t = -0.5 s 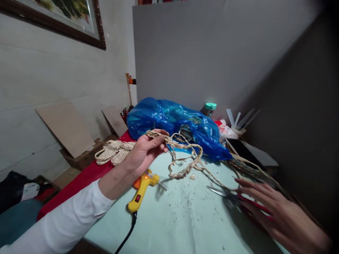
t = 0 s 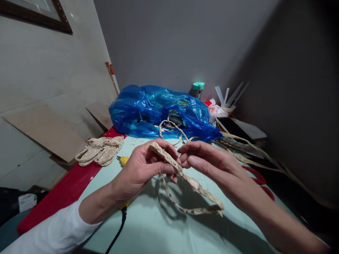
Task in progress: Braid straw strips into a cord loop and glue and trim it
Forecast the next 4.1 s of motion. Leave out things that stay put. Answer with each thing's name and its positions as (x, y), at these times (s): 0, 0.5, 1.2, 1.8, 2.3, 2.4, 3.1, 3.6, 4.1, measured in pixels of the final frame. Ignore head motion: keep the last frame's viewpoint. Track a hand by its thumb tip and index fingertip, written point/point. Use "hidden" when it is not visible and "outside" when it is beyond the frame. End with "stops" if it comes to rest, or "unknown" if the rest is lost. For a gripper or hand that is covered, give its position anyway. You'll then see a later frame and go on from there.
braided straw cord: (181, 174) (183, 176) (178, 172) (180, 171) (180, 174) (180, 174) (175, 171) (154, 140) (144, 124)
yellow hot glue gun: (124, 164) (124, 164) (124, 164) (124, 164) (124, 164) (124, 164) (124, 164) (124, 164) (125, 176)
left hand: (181, 166)/(178, 156) (185, 171)/(181, 166) (173, 149)/(175, 143) (181, 164)/(181, 155) (183, 171)/(186, 164) (183, 172)/(187, 164) (175, 161)/(173, 157) (149, 130)/(146, 128) (128, 111)/(127, 114)
right hand: (188, 159)/(178, 158) (177, 167)/(176, 168) (196, 160)/(191, 159) (187, 171)/(189, 163) (182, 173)/(186, 166) (182, 173)/(186, 167) (193, 168)/(195, 169) (186, 170)/(183, 173) (108, 204)/(120, 195)

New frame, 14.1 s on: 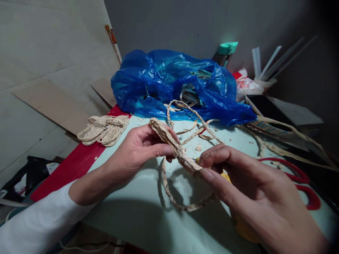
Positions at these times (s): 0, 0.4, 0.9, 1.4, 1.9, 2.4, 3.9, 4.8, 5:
braided straw cord: (181, 156) (180, 156) (181, 155) (182, 157) (182, 160) (181, 163) (187, 158) (176, 151) (173, 150)
left hand: (178, 149)/(177, 143) (179, 148)/(176, 143) (178, 151)/(176, 143) (182, 154)/(181, 146) (188, 160)/(184, 154) (187, 162)/(186, 153) (199, 165)/(204, 157) (184, 148)/(187, 143) (182, 150)/(187, 142)
right hand: (200, 167)/(201, 172) (200, 168)/(201, 174) (198, 169)/(200, 178) (194, 165)/(197, 169) (189, 166)/(193, 171) (188, 170)/(193, 178) (196, 165)/(210, 170) (181, 175)/(186, 160) (191, 177)/(191, 176)

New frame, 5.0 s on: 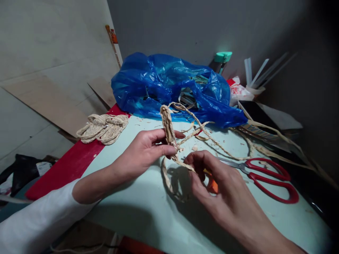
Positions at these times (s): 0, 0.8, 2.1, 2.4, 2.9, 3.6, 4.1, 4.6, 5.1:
braided straw cord: (173, 148) (179, 153) (176, 153) (176, 147) (185, 136) (205, 119) (214, 112) (198, 121) (190, 127)
left hand: (181, 148)/(185, 141) (184, 165)/(201, 153) (169, 152)/(185, 131) (170, 145)/(183, 127) (170, 140)/(173, 132) (161, 127)/(164, 124) (150, 114)/(142, 123) (164, 129)/(168, 137) (175, 142)/(181, 145)
right hand: (189, 173)/(189, 172) (187, 172)/(186, 174) (202, 158)/(199, 137) (193, 163)/(185, 150) (207, 147)/(196, 144) (235, 130)/(224, 134) (247, 129)/(230, 130) (233, 140)/(217, 137) (221, 147)/(208, 140)

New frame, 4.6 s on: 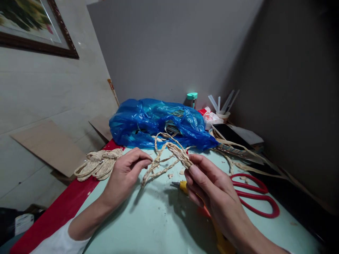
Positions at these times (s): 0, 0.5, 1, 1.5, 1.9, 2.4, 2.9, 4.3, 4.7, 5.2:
braided straw cord: (169, 151) (165, 156) (164, 157) (163, 160) (161, 162) (162, 157) (164, 157) (161, 161) (156, 167) (153, 170)
red-handled scissors: (252, 194) (252, 194) (252, 194) (252, 194) (252, 194) (252, 194) (252, 194) (252, 194) (252, 194) (240, 186)
left hand: (147, 159)/(151, 166) (156, 170)/(161, 171) (160, 178)/(160, 179) (161, 178)/(151, 182) (156, 171)/(151, 178) (147, 164)/(151, 168) (122, 154)/(120, 175) (143, 168)/(149, 163) (164, 173)/(167, 171) (158, 168)/(158, 170)
right hand: (189, 163)/(184, 161) (183, 169)/(180, 165) (183, 169)/(177, 168) (182, 173)/(176, 174) (181, 175)/(175, 174) (182, 168)/(178, 169) (182, 167)/(179, 167) (172, 176)/(174, 198) (165, 190)/(169, 211) (217, 185)/(218, 178)

